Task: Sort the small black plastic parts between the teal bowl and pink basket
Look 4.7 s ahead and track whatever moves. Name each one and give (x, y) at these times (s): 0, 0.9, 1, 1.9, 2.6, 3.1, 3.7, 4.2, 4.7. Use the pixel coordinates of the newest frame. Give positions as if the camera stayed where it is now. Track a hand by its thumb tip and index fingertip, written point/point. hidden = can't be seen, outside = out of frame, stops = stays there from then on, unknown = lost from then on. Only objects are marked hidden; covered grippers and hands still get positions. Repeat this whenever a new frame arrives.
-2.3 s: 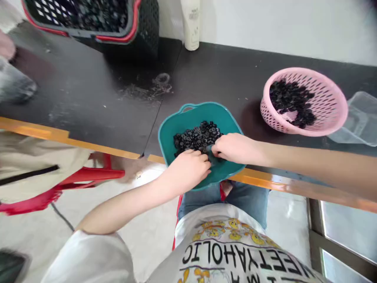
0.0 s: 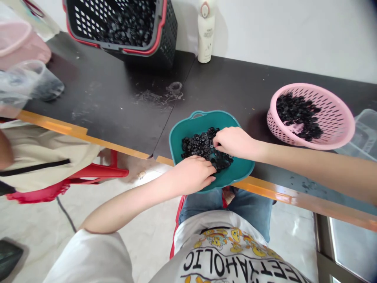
left hand: (216, 179)/(214, 176) (214, 181)/(212, 177) (215, 181)/(212, 176) (209, 160)/(209, 161) (203, 152)/(205, 152) (219, 147)/(220, 141) (218, 175)/(232, 167) (196, 173)/(202, 166) (195, 172)/(194, 173)
right hand: (219, 145)/(219, 148) (221, 143)/(221, 146) (221, 143)/(220, 146) (242, 145)/(242, 148) (247, 149)/(260, 156) (247, 149)/(260, 159) (247, 150)/(259, 160) (217, 168)/(213, 164) (218, 162)/(214, 161)

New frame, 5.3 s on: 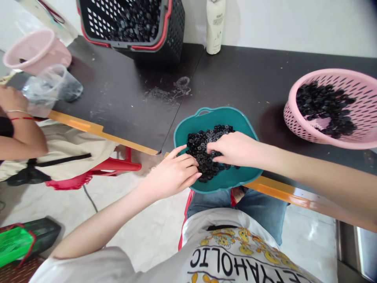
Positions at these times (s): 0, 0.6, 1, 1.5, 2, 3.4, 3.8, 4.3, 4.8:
teal plastic bowl: (218, 149) (221, 150) (220, 150) (220, 150) (219, 150) (220, 82) (223, 70) stops
pink perforated basket: (338, 108) (338, 108) (338, 108) (338, 108) (338, 108) (323, 109) (307, 134) (294, 142) (291, 141)
left hand: (200, 175)/(198, 175) (198, 178)/(196, 176) (196, 178)/(195, 177) (193, 178)/(190, 178) (188, 181)/(193, 174) (263, 104)/(265, 80) (321, 115)/(318, 99) (298, 165)/(312, 163) (308, 149)/(323, 141)
right hand: (217, 157)/(212, 152) (209, 142)/(202, 137) (200, 148)/(194, 142) (207, 152)/(201, 150) (212, 158)/(205, 152) (343, 148)/(337, 139) (331, 179)/(320, 162) (323, 193)/(311, 176) (321, 190)/(315, 175)

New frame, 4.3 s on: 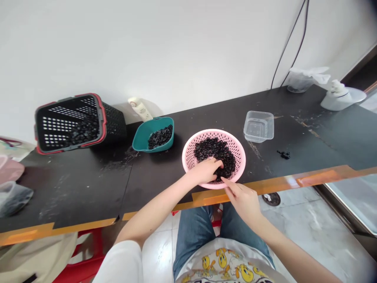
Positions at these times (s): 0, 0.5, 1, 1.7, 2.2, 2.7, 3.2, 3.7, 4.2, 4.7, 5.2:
pink perforated basket: (214, 159) (212, 160) (211, 140) (212, 132) (211, 129) stops
left hand: (214, 175)/(222, 170) (213, 162)/(218, 154) (210, 144)/(214, 137) (155, 143)/(155, 143) (163, 139)/(158, 136) unknown
right hand: (229, 187)/(223, 179) (227, 186)/(221, 178) (228, 158)/(224, 153) (217, 149)/(215, 152) (225, 156)/(219, 154) (223, 157)/(217, 154) (191, 152)/(191, 150) (188, 155)/(188, 153) (189, 159)/(186, 159) (189, 160)/(183, 158) (187, 147)/(186, 146)

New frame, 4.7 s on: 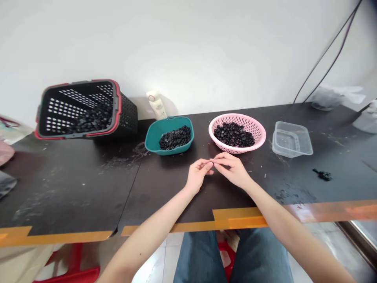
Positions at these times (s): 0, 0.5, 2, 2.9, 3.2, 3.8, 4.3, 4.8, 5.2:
small black plastic ring: (212, 163) hidden (202, 156) (205, 161) (205, 161) (205, 160) (206, 161) (208, 163) (209, 163)
left hand: (213, 163)/(213, 163) (211, 161)/(212, 160) (203, 160)/(201, 156) (208, 164)/(207, 159) (207, 164)/(207, 161) (209, 164)/(205, 153) (206, 165)/(205, 159) (208, 167)/(208, 161) (210, 166)/(209, 158)
right hand: (218, 165)/(210, 161) (216, 150)/(212, 149) (213, 156)/(209, 154) (211, 159)/(207, 155) (210, 159)/(208, 156) (210, 160)/(208, 155) (210, 162)/(209, 158) (211, 165)/(212, 160) (211, 164)/(221, 163)

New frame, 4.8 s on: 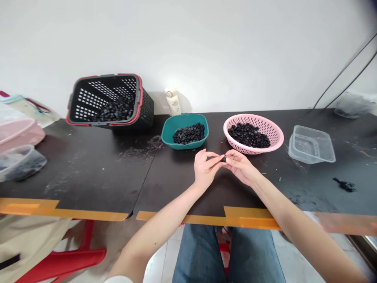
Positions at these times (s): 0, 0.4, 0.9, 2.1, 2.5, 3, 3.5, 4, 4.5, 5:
small black plastic ring: (224, 159) (224, 158) (221, 158) (227, 168) (227, 168) (227, 167) (222, 167) hidden hidden hidden
small black plastic cap: (224, 159) (225, 158) (223, 157) (227, 168) (228, 168) (228, 167) (222, 167) hidden hidden hidden
left hand: (224, 163)/(224, 156) (225, 162)/(225, 154) (222, 163)/(225, 155) (230, 171)/(231, 174) (230, 172)/(231, 171) (229, 172)/(231, 172) (223, 172)/(224, 172) (142, 145)/(144, 142) (167, 118)/(163, 117) unknown
right hand: (227, 160)/(228, 157) (227, 159)/(237, 160) (228, 156)/(228, 156) (226, 170)/(219, 170) (219, 172)/(223, 172) (218, 172)/(222, 171) (218, 171)/(215, 166) (214, 173)/(213, 170) (212, 175)/(212, 172) (214, 171)/(216, 169)

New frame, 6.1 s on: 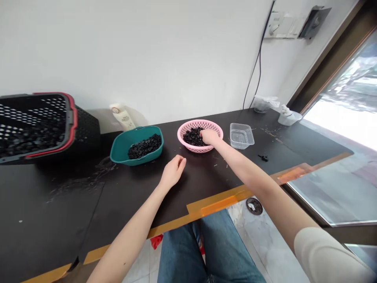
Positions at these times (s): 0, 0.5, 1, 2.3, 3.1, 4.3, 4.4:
small black plastic cap: hidden hidden hidden (178, 155) hidden (180, 171) (180, 171)
left hand: (185, 161)/(184, 165) (188, 166)/(186, 170) (185, 163)/(183, 164) (176, 159)/(174, 152) (172, 159)/(175, 154) (177, 160)/(177, 157) (179, 161)/(179, 157)
right hand: (204, 137)/(201, 136) (203, 140)/(201, 139) (200, 135)/(197, 133) (185, 156)/(182, 153) (182, 168)/(179, 170) (183, 160)/(184, 156) (183, 159)/(185, 156)

